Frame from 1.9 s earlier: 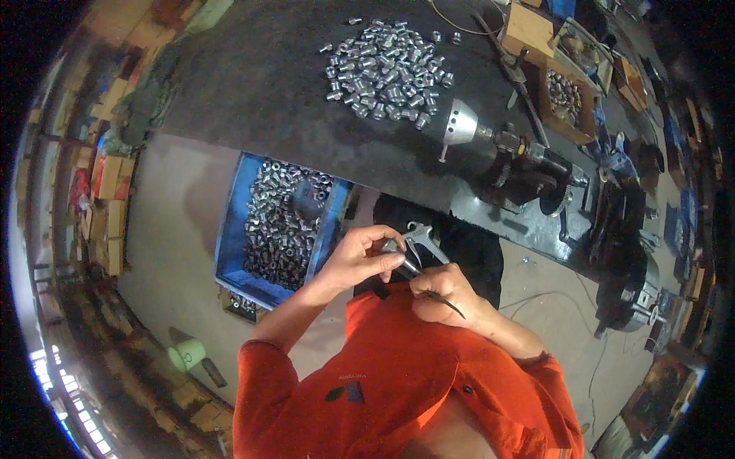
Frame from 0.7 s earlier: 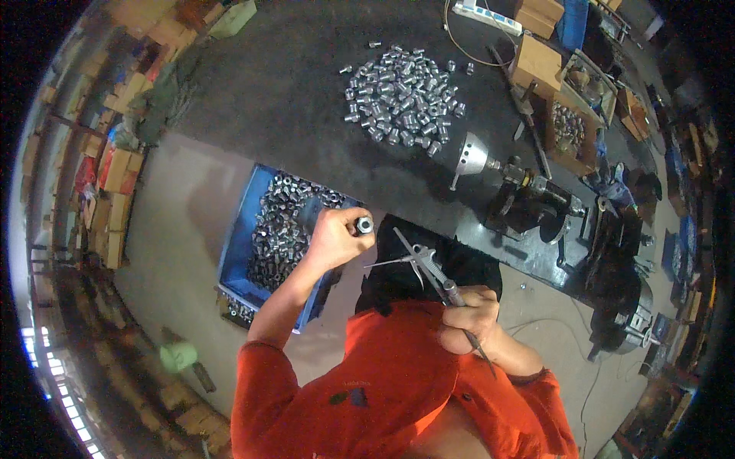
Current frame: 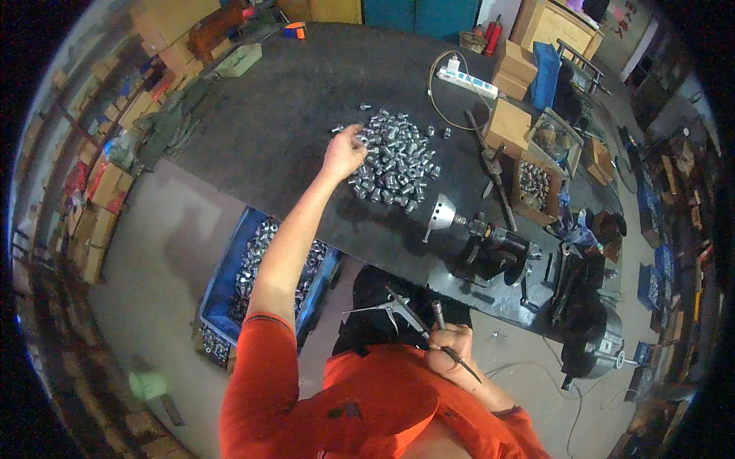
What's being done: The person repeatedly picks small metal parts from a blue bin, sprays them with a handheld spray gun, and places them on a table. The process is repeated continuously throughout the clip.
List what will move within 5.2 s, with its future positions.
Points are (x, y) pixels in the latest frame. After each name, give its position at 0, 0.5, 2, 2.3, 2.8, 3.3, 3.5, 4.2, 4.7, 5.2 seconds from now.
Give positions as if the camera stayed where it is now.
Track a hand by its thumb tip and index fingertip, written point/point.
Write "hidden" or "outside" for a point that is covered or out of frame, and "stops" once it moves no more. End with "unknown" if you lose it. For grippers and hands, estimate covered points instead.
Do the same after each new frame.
long thin metal file: (434, 337) (429, 340) (380, 323) (380, 326) (385, 329) (421, 340) (420, 341) (421, 336) (423, 342) (430, 338)
cylindrical metal plug gauge: (439, 316) (431, 316) (370, 306) (374, 312) (379, 313) (424, 320) (421, 321) (424, 324) (422, 318) (431, 315)
small steel fitting: hidden hidden (351, 289) (353, 297) (361, 298) (348, 285) (354, 290) (336, 274) (350, 244) (363, 129)
left hand: (361, 148)/(359, 128) (268, 252)/(269, 243) (343, 285)/(351, 275) (358, 297)/(360, 295) (367, 307)/(372, 296) (348, 287)/(351, 277) (354, 295)/(356, 283) (340, 283)/(341, 276) (356, 253)/(351, 248) (373, 139)/(367, 121)
right hand: (430, 348)/(440, 349) (425, 346)/(432, 348) (383, 344)/(384, 339) (387, 348)/(391, 344) (389, 349)/(394, 346) (422, 354)/(436, 355) (418, 356)/(434, 354) (417, 355)/(435, 353) (417, 352)/(428, 352) (427, 347)/(435, 349)

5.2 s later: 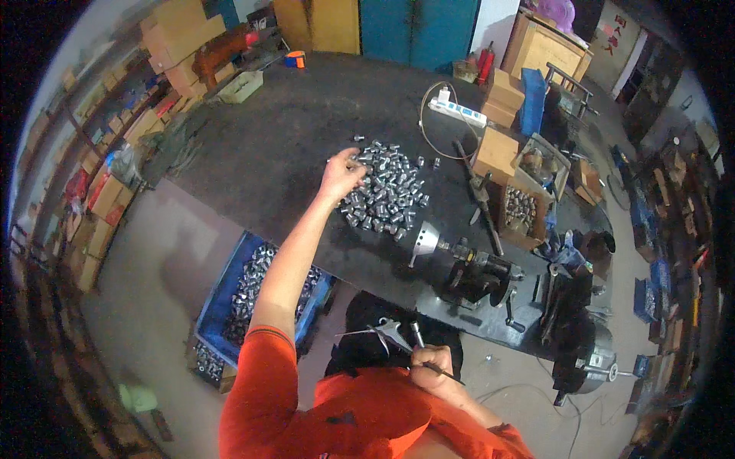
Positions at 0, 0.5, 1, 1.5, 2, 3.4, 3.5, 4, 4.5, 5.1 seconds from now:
long thin metal file: (417, 358) (407, 357) (413, 355) (410, 357) (388, 353) (396, 362) (396, 362) (398, 362) (392, 364) (411, 359)
cylindrical metal plug gauge: (418, 336) (406, 333) (412, 331) (408, 334) (378, 334) (383, 339) (383, 340) (386, 339) (377, 342) (416, 340)
small steel fitting: hidden hidden hidden (266, 283) (331, 304) (353, 311) (352, 311) (356, 316) (365, 328) (350, 313)
left hand: (364, 169)/(359, 152) (259, 285)/(260, 277) (270, 288)/(265, 284) (269, 286)/(266, 284) (331, 313)/(333, 302) (344, 296)/(359, 315) (342, 296)/(360, 316) (350, 304)/(359, 312) (367, 337)/(370, 326) (352, 315)/(355, 304)
right hand: (414, 367)/(422, 369) (405, 366)/(411, 367) (410, 363)/(411, 362) (407, 368)/(412, 366) (386, 365)/(395, 363) (394, 372)/(401, 369) (393, 373)/(401, 370) (395, 371)/(403, 370) (386, 374)/(394, 372) (409, 373)/(426, 371)

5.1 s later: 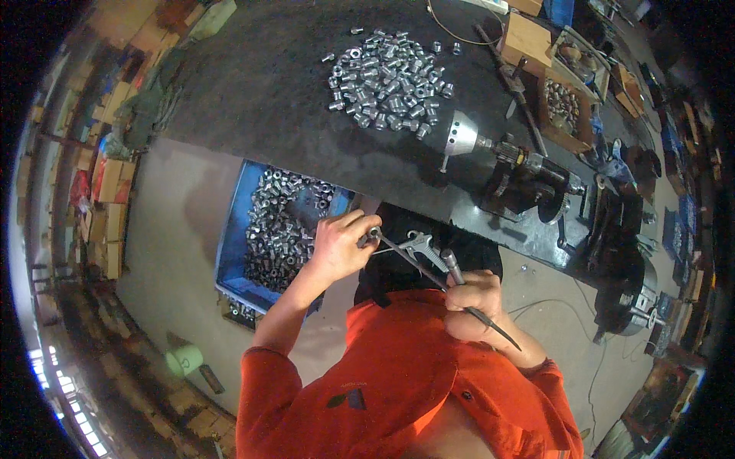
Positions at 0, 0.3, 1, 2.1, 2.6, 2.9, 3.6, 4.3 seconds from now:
long thin metal file: (449, 293) (441, 283) (445, 280) (450, 280) (425, 291) (427, 299) (420, 303) (434, 295)
cylindrical metal plug gauge: (454, 267) (428, 250) (445, 254) (451, 253) (414, 265) (407, 269) (402, 275) (427, 268)
small steel fitting: (372, 235) (376, 241) (355, 70) hidden hidden hidden hidden hidden
small steel fitting: hidden hidden hidden hidden (347, 244) (374, 254) (385, 261) (368, 245)
left hand: (374, 237)/(376, 224) (381, 247)/(382, 231) (365, 79)/(358, 62) (285, 230)/(281, 224) (338, 233)/(354, 236) (360, 234)/(383, 260) (391, 272)/(396, 258) (373, 249)/(373, 235)
right hand: (447, 311)/(467, 308) (430, 291)/(447, 289) (438, 291)/(452, 294) (446, 288)/(449, 286) (421, 304)/(430, 299) (418, 309)/(427, 303) (418, 312)/(426, 309) (427, 311)/(442, 309)

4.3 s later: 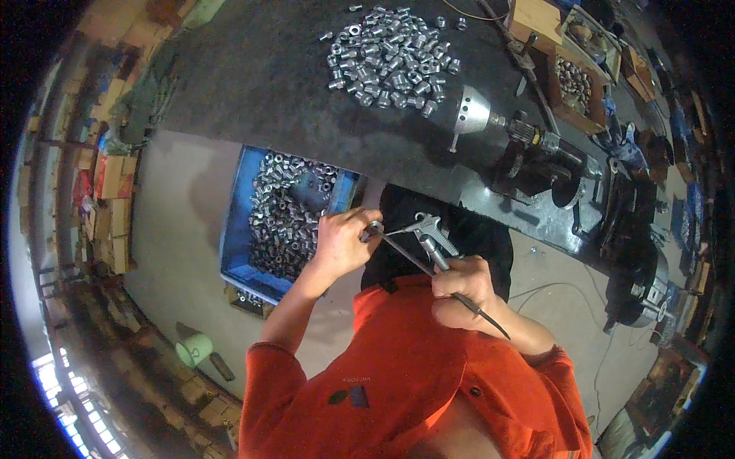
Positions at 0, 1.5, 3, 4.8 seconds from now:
long thin metal file: (443, 283) (449, 265) (442, 272) (458, 281)
cylindrical metal plug gauge: (435, 255) (449, 238) (429, 241) (459, 252)
left hand: (379, 234)/(378, 219) (273, 203)/(271, 199) (372, 222)/(370, 205) (378, 224)/(378, 210)
right hand: (435, 300)/(452, 298) (444, 276)/(452, 279) (432, 282)/(443, 280) (457, 297)/(474, 296)

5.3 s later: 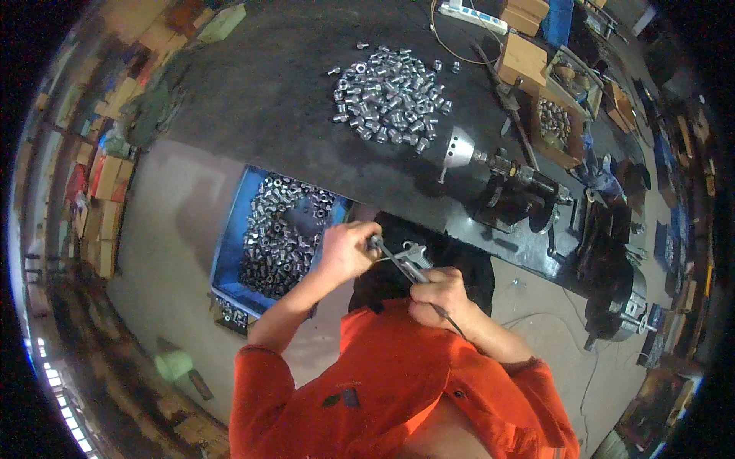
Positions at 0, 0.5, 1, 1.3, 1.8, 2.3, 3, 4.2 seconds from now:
long thin metal file: (423, 289) (451, 294) (455, 295) (444, 289) (442, 290) (441, 290) (425, 295) (441, 296)
cylindrical metal plug gauge: (413, 271) (454, 269) (459, 265) (445, 261) (444, 263) (443, 263) (410, 267) (445, 276)
small steel fitting: (374, 242) (369, 123) hidden hidden hidden hidden hidden hidden
small steel fitting: hidden hidden hidden hidden hidden hidden (376, 251) (362, 238)
left hand: (376, 246)/(376, 232) (372, 130)/(364, 126) (296, 140)/(293, 131) (267, 231)/(267, 219) (267, 213)/(260, 205) (273, 211)/(266, 211) (369, 232)/(384, 252) (366, 242)/(366, 228)
right hand: (414, 303)/(426, 301) (445, 302)/(454, 307) (450, 297)/(457, 303) (442, 294)/(446, 299) (441, 297)/(443, 298) (439, 298)/(440, 298) (417, 305)/(426, 302) (439, 313)/(453, 311)

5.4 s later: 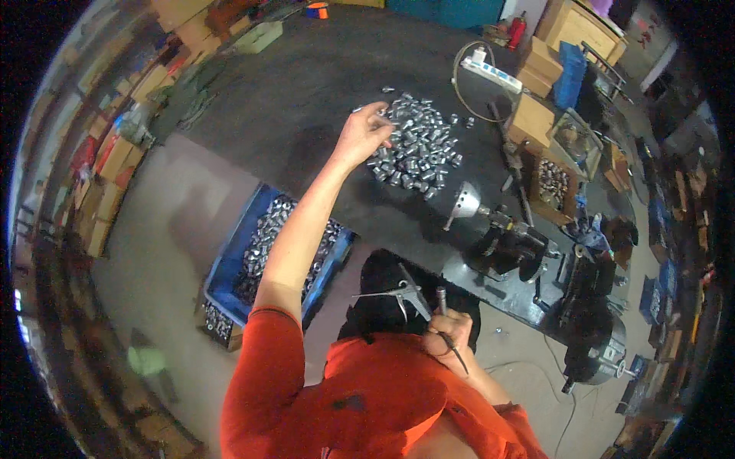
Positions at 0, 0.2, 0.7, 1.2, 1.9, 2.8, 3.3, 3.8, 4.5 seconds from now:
long thin metal file: (436, 324) (437, 322) (425, 320) (424, 322) (420, 334) (412, 334) (421, 333) (429, 325) (439, 326)
cylindrical metal plug gauge: (442, 302) (445, 303) (429, 300) (427, 300) (413, 307) (400, 312) (412, 308) (435, 300) (445, 305)
small steel fitting: hidden hidden hidden (269, 242) (382, 281) (387, 294) (379, 273) (369, 274) (356, 241)
left hand: (390, 129)/(387, 108) (339, 169)/(338, 152) (271, 248)/(265, 243) (274, 247)/(266, 242) (367, 272)/(387, 280) (390, 306)/(392, 296) (385, 282)/(386, 271) (371, 277)/(374, 265) (368, 242)/(364, 240)
right hand: (429, 329)/(438, 333) (432, 329)/(438, 334) (422, 326)/(428, 330) (419, 329)/(424, 331) (411, 340)/(420, 339) (405, 344)/(411, 342) (422, 341)/(429, 343) (427, 336)/(440, 339) (434, 336)/(444, 340)

